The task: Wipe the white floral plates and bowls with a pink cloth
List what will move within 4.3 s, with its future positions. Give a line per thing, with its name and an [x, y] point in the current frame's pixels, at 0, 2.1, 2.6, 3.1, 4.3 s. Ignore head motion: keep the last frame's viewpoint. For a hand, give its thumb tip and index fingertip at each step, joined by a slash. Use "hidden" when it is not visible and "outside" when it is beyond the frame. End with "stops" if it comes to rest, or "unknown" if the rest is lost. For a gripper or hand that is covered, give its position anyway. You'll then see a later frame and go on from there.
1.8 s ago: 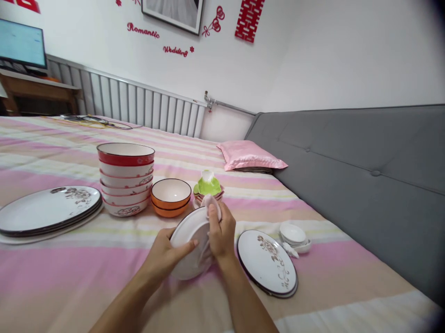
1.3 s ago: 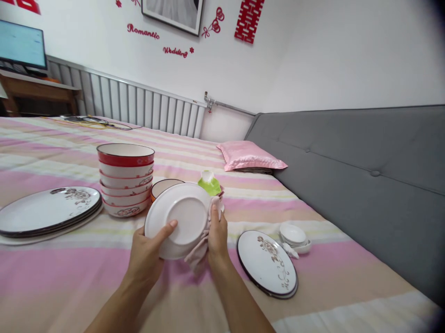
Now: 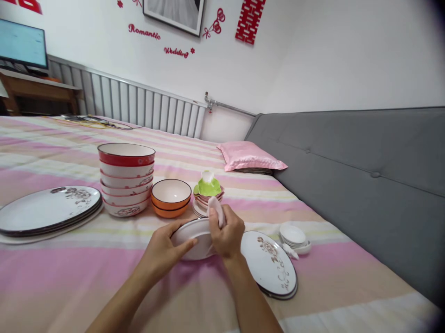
pink cloth: [216, 211] [196, 220] hidden hidden [207, 237]
left hand: [197, 238]/[195, 221] [197, 240]/[199, 231] [199, 254]/[198, 249] [198, 251]/[203, 233] [193, 240]/[191, 231]
right hand: [214, 209]/[214, 219] [172, 234]/[168, 218] unknown

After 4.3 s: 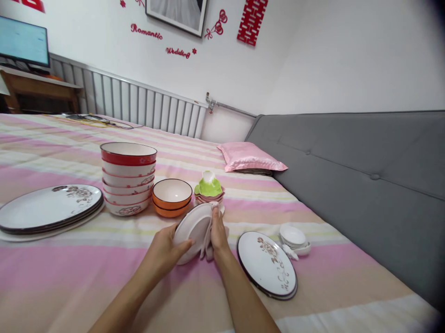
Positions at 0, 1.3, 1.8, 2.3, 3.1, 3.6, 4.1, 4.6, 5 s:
white plate with dark rim: [194, 232] hidden [196, 233] [195, 233] [177, 245] [186, 228] [179, 225] [198, 229] [202, 239]
pink cloth: [208, 237] [199, 219] hidden hidden [199, 216] [210, 244] [214, 231] [218, 218] [221, 207]
left hand: [194, 239]/[193, 230] [197, 236]/[200, 228] [196, 244]/[200, 228] [197, 242]/[197, 223] [188, 239]/[188, 230] [184, 220]/[179, 217] [172, 215]/[169, 211] [190, 224]/[193, 218] [193, 226]/[193, 221]
right hand: [218, 208]/[213, 202] [170, 236]/[164, 217] unknown

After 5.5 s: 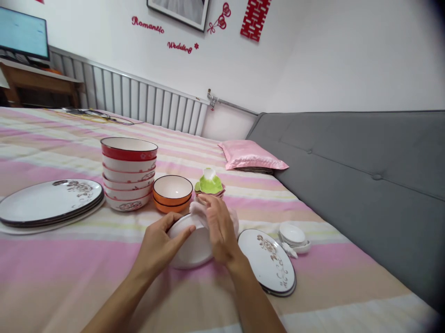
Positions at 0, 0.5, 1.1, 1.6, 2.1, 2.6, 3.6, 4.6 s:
white plate with dark rim: [191, 242] [193, 241] [193, 241] [194, 243] [192, 245] [190, 247] [191, 241] [177, 250]
pink cloth: [200, 212] [209, 221] [210, 213] [206, 216] [200, 224] [196, 225] [216, 225] [187, 229]
left hand: [194, 225]/[188, 222] [194, 224]/[185, 227] [194, 224]/[185, 227] [195, 227]/[188, 228] [195, 227]/[189, 226] [195, 230]/[190, 227] [194, 228]/[194, 224] [178, 219]/[169, 234]
right hand: [208, 209]/[199, 197] [211, 214]/[207, 207] [219, 214]/[208, 201] [216, 205]/[207, 213] [214, 213]/[201, 233] [202, 226]/[193, 210] [221, 202]/[214, 225] [187, 224]/[186, 212]

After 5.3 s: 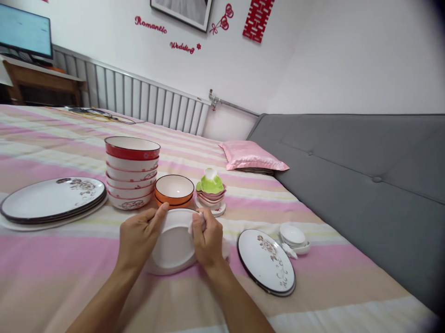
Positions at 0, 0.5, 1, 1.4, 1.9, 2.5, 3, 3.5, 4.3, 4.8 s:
white plate with dark rim: [174, 241] [183, 233] [183, 226] [198, 228] [192, 239] [187, 235] [185, 233] [188, 240] [182, 234] [171, 233]
pink cloth: [195, 224] [207, 219] [208, 226] [221, 216] [197, 225] [205, 220] [209, 219] [231, 243] [228, 243] [225, 245]
left hand: [167, 207]/[159, 229] [161, 206]/[161, 227] [152, 205]/[164, 211] [173, 211]/[184, 219] [191, 221]/[193, 211] [186, 216]/[185, 211] [181, 214]/[179, 210] [192, 225]/[193, 216] [180, 213]/[181, 213] unknown
right hand: [197, 215]/[193, 216] [208, 209]/[203, 209] [216, 207]/[210, 216] [223, 202]/[220, 216] [200, 214]/[199, 215] [209, 209]/[203, 215] [214, 208]/[208, 219] [203, 215]/[199, 220] [209, 209]/[204, 221] [200, 213]/[197, 225]

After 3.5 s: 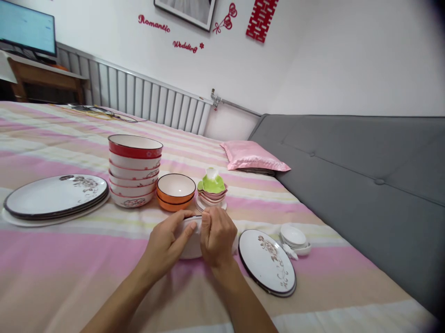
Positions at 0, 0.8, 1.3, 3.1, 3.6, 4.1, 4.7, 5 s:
white plate with dark rim: [191, 239] [185, 233] [174, 231] [166, 230] [196, 231] [190, 235] [193, 233] [189, 231]
pink cloth: [234, 242] [231, 242] [227, 244] [197, 236] [209, 218] [196, 217] [209, 221] [210, 224]
left hand: [196, 223]/[197, 214] [184, 212]/[184, 211] unknown
right hand: [206, 214]/[202, 218] [212, 208]/[206, 220] [203, 212]/[200, 224] [190, 220]/[188, 217] [209, 215]/[201, 203] [199, 213]/[194, 197] [200, 220]/[199, 207] [199, 218]/[199, 206]

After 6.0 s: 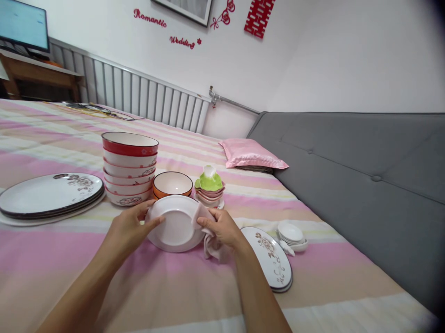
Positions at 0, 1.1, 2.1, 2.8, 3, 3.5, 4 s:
white plate with dark rim: [175, 223] [167, 221] [167, 223] [185, 234] [187, 233] [185, 227] [190, 233]
pink cloth: [209, 235] [210, 242] [188, 224] [230, 234] [230, 234] [207, 221] [231, 238]
left hand: [163, 216]/[157, 203] [157, 216]/[151, 201] [170, 217]/[164, 197] [187, 230]/[185, 223] [190, 229]/[178, 232] [187, 219]/[175, 219] [193, 233]/[184, 232]
right hand: [196, 219]/[199, 222] [194, 226]/[195, 226] [181, 221]/[181, 211] [189, 214]/[188, 215] [196, 211]/[193, 216] [214, 204]/[205, 216] [199, 214]/[194, 217]

